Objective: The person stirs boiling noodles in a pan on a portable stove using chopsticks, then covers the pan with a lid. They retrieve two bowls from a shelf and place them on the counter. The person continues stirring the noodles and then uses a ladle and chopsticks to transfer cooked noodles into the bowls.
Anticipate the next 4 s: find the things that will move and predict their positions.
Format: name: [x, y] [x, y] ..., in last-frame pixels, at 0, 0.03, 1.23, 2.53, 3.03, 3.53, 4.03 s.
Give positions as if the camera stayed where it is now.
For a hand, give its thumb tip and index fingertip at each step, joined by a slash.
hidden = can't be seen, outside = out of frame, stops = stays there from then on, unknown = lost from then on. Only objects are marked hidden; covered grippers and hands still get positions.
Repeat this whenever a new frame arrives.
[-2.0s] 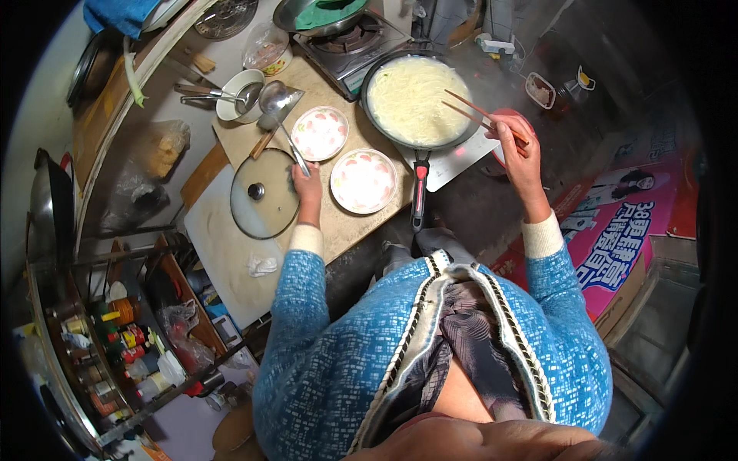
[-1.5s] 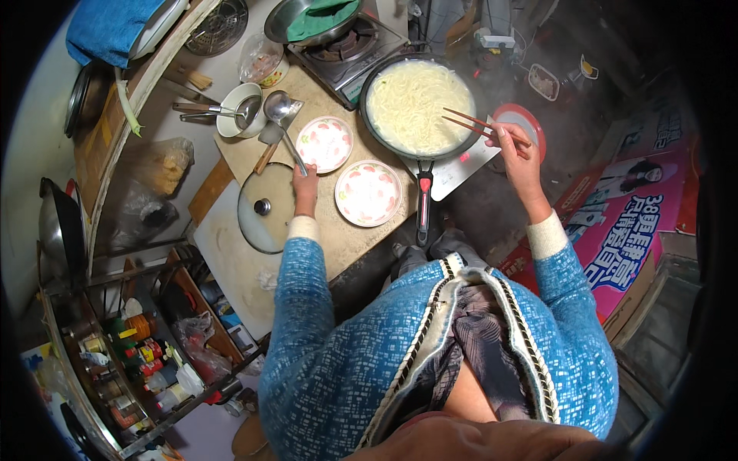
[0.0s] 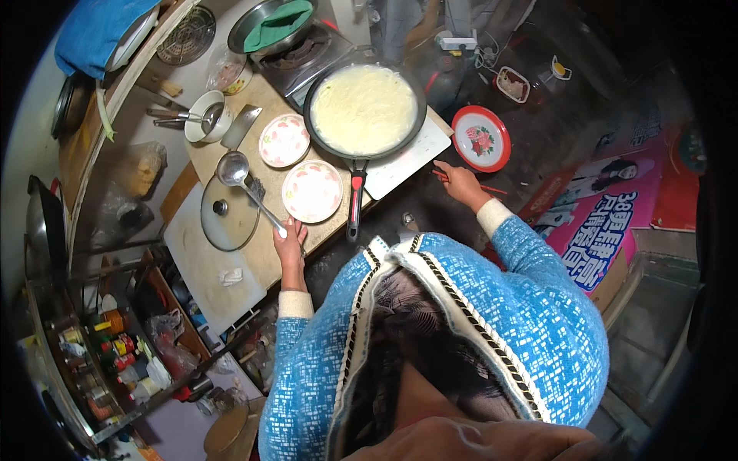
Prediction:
metal ladle: [249, 191] [249, 193] [239, 193] [233, 209] [226, 221] [217, 232] [237, 201]
pair of reddish-brown chopsticks: [468, 182] [467, 182] [469, 118] [470, 161] [429, 82] [368, 143] [391, 128]
left hand: [291, 220]/[290, 220] [291, 221]/[290, 221] [265, 231]/[281, 228] [262, 246]/[278, 240] [257, 256]/[273, 249] [248, 267]/[264, 260] [264, 253]/[276, 250]
right hand: [445, 180]/[438, 162] [444, 181]/[437, 162] [463, 115]/[462, 115] [445, 158]/[434, 140] [429, 75]/[431, 80] [373, 146]/[370, 144] [388, 124]/[386, 124]

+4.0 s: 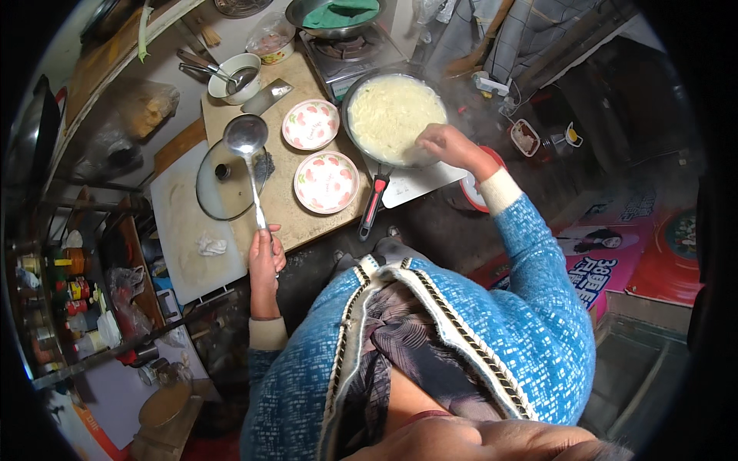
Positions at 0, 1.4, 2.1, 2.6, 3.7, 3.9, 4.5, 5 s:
metal ladle: [251, 168] [273, 176] [342, 124] [362, 122] [351, 126] [356, 128] [363, 134] [375, 98]
pair of reddish-brown chopsticks: [424, 144] [380, 87] [446, 124] [418, 119] [422, 110] [412, 112] [402, 94] [425, 55]
clump of cooked noodles: hidden hidden hidden hidden hidden hidden [378, 108] [401, 86]
left hand: [264, 230]/[277, 230] [305, 207]/[303, 206] [333, 174]/[327, 153] [355, 173]/[348, 150] [356, 169]/[341, 147] [364, 170]/[350, 150] [372, 164]/[370, 150] [370, 133]/[368, 116]
right hand: [424, 140]/[420, 139] [380, 76]/[386, 83] [448, 107]/[440, 110] [424, 104]/[413, 112] [427, 91]/[418, 94] [415, 94]/[408, 102] [410, 75]/[400, 88] [437, 34]/[425, 47]

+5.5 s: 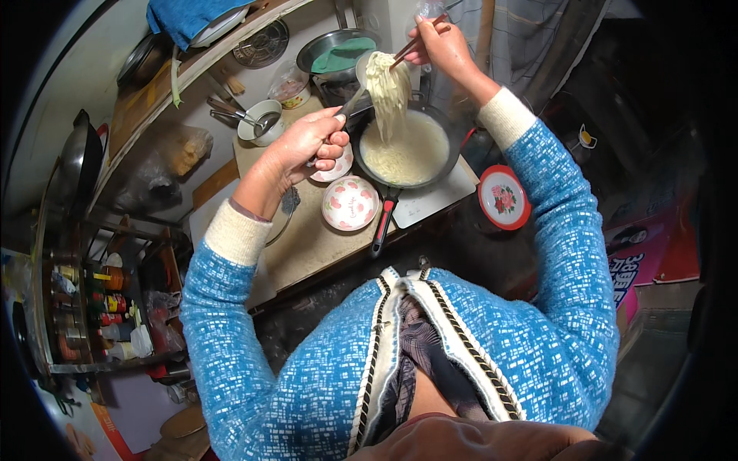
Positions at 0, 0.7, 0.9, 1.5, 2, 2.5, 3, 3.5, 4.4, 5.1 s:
metal ladle: [355, 98] [353, 89] [350, 89] [283, 87] [257, 131] [303, 164] [303, 160] [301, 162] [290, 167] [281, 166]
pair of reddish-brown chopsticks: [414, 43] [422, 34] [419, 35] [358, 16] [311, 64] [331, 131] [342, 116] [381, 120] [346, 113] [341, 125]
clump of cooked noodles: [389, 90] [393, 82] [391, 81] [340, 65] [300, 107] [324, 150] [329, 161] stops
left hand: [343, 122]/[352, 115] [337, 109]/[350, 102] [334, 110]/[348, 101] [266, 104]/[273, 104] [244, 153]/[257, 141] [299, 188]/[299, 174] [302, 195]/[298, 178] [298, 199]/[295, 181] [292, 203]/[290, 188] [285, 205]/[281, 191]
right hand: [418, 20]/[411, 37] [430, 6]/[420, 29] [428, 7]/[418, 31] outside [309, 41]/[312, 59] [327, 116]/[329, 127] [337, 110]/[342, 114] [401, 108]/[389, 115] [337, 110]/[345, 116] [353, 102]/[348, 112]

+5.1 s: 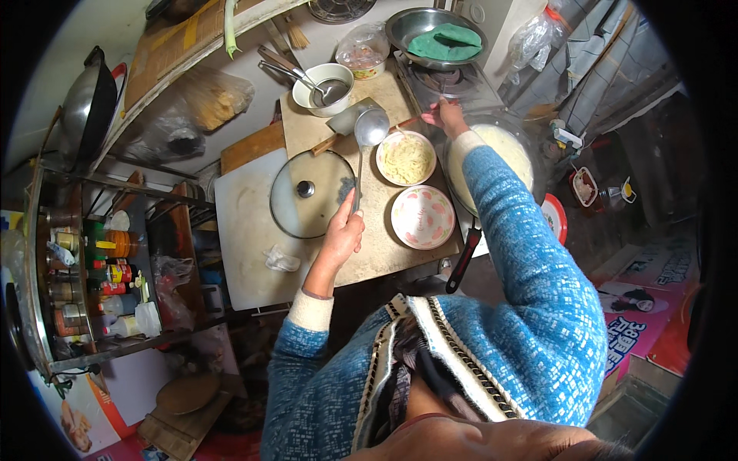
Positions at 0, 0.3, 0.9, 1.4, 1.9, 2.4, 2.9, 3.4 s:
metal ladle: [361, 161] [346, 160] [354, 164] [425, 164] [458, 164] [458, 168] [450, 165] [455, 176]
pair of reddish-brown chopsticks: [420, 118] [414, 113] [437, 119] [540, 158] [510, 173] [501, 156] [511, 165] [502, 156]
left hand: [360, 214]/[354, 191] [348, 214]/[342, 192] [349, 217]/[346, 194] [403, 216]/[403, 190] [449, 207]/[443, 182] [454, 206]/[446, 181] [448, 202]/[440, 179] [455, 206]/[448, 187]
right hand: [440, 96]/[432, 106] [445, 94]/[434, 102] [460, 98]/[450, 110] [548, 149]/[541, 152] [524, 164]/[512, 166] [531, 160]/[515, 158] [524, 149]/[514, 151] [520, 148]/[506, 151]

